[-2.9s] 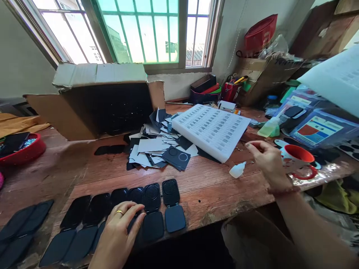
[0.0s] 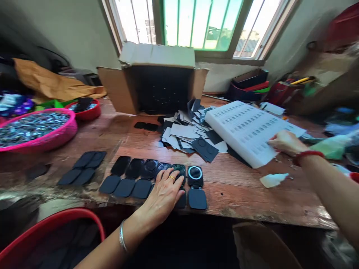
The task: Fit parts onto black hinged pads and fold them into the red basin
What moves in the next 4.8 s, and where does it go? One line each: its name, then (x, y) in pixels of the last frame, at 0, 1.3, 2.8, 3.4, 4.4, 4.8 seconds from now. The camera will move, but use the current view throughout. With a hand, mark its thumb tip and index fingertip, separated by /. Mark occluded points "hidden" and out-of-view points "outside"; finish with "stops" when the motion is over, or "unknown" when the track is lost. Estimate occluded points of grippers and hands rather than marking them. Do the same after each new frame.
silver ring: hidden hidden hidden (192, 157) (163, 169) (163, 170)
left hand: (179, 190)/(183, 179) (177, 200)/(176, 182) (175, 195)/(178, 184) (166, 192)/(165, 180) (160, 193)/(160, 181) (156, 188)/(160, 181)
right hand: (261, 132)/(263, 132) (183, 167)/(181, 167) (266, 142)/(270, 147) (194, 154)/(196, 154) (169, 164)/(166, 168) (250, 129)/(249, 132)

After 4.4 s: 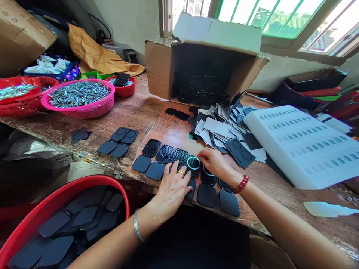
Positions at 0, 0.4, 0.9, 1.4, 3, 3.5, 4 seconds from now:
left hand: (189, 186)/(190, 173) (185, 180)/(189, 173) (187, 180)/(189, 172) (175, 175)/(178, 166) (175, 176)/(178, 168) (174, 173)/(176, 167) (171, 174)/(174, 166)
right hand: (201, 159)/(197, 162) (313, 143)/(309, 146) (328, 160)/(335, 162) unknown

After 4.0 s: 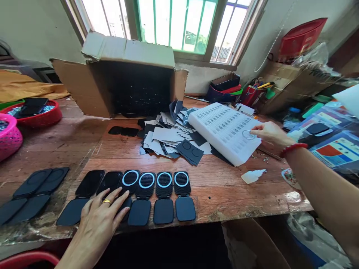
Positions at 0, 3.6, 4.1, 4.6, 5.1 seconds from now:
silver ring: hidden (180, 138) (92, 177) (96, 177) (89, 179)
left hand: (123, 203)/(127, 192) (87, 203)/(91, 192) (88, 205)/(91, 192) (88, 203)/(93, 192) (85, 202)/(94, 192)

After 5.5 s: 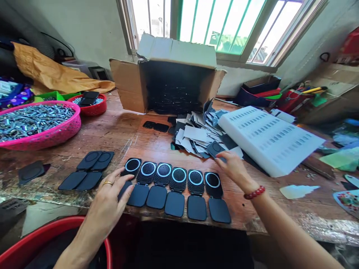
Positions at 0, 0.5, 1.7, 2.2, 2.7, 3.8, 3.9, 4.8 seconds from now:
black adhesive cover with embossed circle: hidden hidden (178, 200) (172, 225) (157, 233) (194, 264) (195, 265) outside
black adhesive cover with embossed circle: (215, 149) (222, 149) (163, 198) (149, 179) hidden (225, 215) (232, 212) hidden
white backing paper: hidden hidden hidden (165, 191) hidden (230, 240) (232, 240) hidden
left hand: (133, 185)/(134, 176) (173, 199)/(177, 191) (187, 194)/(185, 186) (162, 175)/(164, 180) unknown
right hand: (215, 159)/(213, 159) (233, 157)/(232, 148) (195, 197)/(188, 195) (196, 244)/(180, 252) (182, 212)/(171, 209) (230, 212)/(226, 214) (241, 206)/(235, 212) unknown

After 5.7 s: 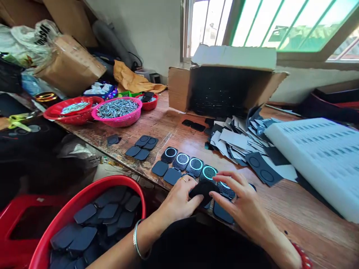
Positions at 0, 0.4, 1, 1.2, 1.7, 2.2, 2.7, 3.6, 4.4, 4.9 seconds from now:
silver ring: (170, 152) (170, 152) (168, 150) (177, 158) hidden hidden hidden hidden hidden hidden
black hinged pad: (165, 161) (164, 163) (161, 158) (166, 167) (208, 209) (214, 214) (213, 215) (213, 212) (209, 210) (188, 191)
black adhesive cover with embossed circle: (168, 189) (157, 175) (150, 168) (138, 175) (178, 214) (184, 216) (182, 216) (185, 219) (183, 222) (160, 205)
black adhesive cover with embossed circle: (202, 191) (203, 167) (215, 174) (219, 183) (226, 204) (229, 209) (228, 208) (227, 206) (223, 203) (201, 181)
left hand: (202, 198)/(204, 194) (166, 166)/(161, 148) (162, 159)/(160, 152) (168, 163)/(168, 161) (217, 208)/(217, 198) (225, 214)/(223, 203) (223, 214)/(223, 204) (223, 207)/(220, 201) (223, 205)/(219, 198) (189, 181)/(191, 177)
right hand: (214, 190)/(215, 181) (209, 167)/(211, 171) (219, 176)/(222, 180) (224, 182)/(229, 189) (236, 200)/(239, 208) (239, 204)/(240, 208) (236, 203)/(240, 210) (238, 203)/(247, 216) (231, 200)/(244, 204) (231, 180)/(227, 192)

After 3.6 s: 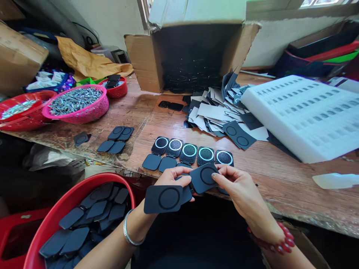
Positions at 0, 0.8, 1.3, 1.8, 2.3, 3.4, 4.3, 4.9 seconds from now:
silver ring: (161, 143) (161, 143) (161, 143) (161, 143) (161, 143) (193, 171) hidden hidden
black hinged pad: (191, 186) (188, 185) (164, 172) (114, 142) stops
black hinged pad: (156, 154) (156, 154) (156, 154) (156, 154) (156, 154) (179, 184) (185, 192) (185, 193)
black adhesive cover with embossed circle: (164, 199) (161, 203) (135, 193) (110, 152) (157, 179) (208, 175) (198, 182) (198, 183)
black adhesive cover with embossed circle: (204, 177) (201, 175) (177, 160) (118, 134) stops
left hand: (198, 179)/(198, 174) (196, 178)/(196, 172) (161, 163)/(167, 158) (112, 136)/(109, 130) (166, 146)/(165, 143) (181, 179)/(187, 172) (188, 188)/(197, 181) (188, 188)/(197, 181)
right hand: (211, 172)/(220, 182) (206, 171)/(218, 172) (202, 153)/(203, 165) (184, 171)/(188, 177) (166, 180)/(165, 187) (218, 171)/(223, 181) (206, 178)/(211, 185) (206, 178)/(209, 183)

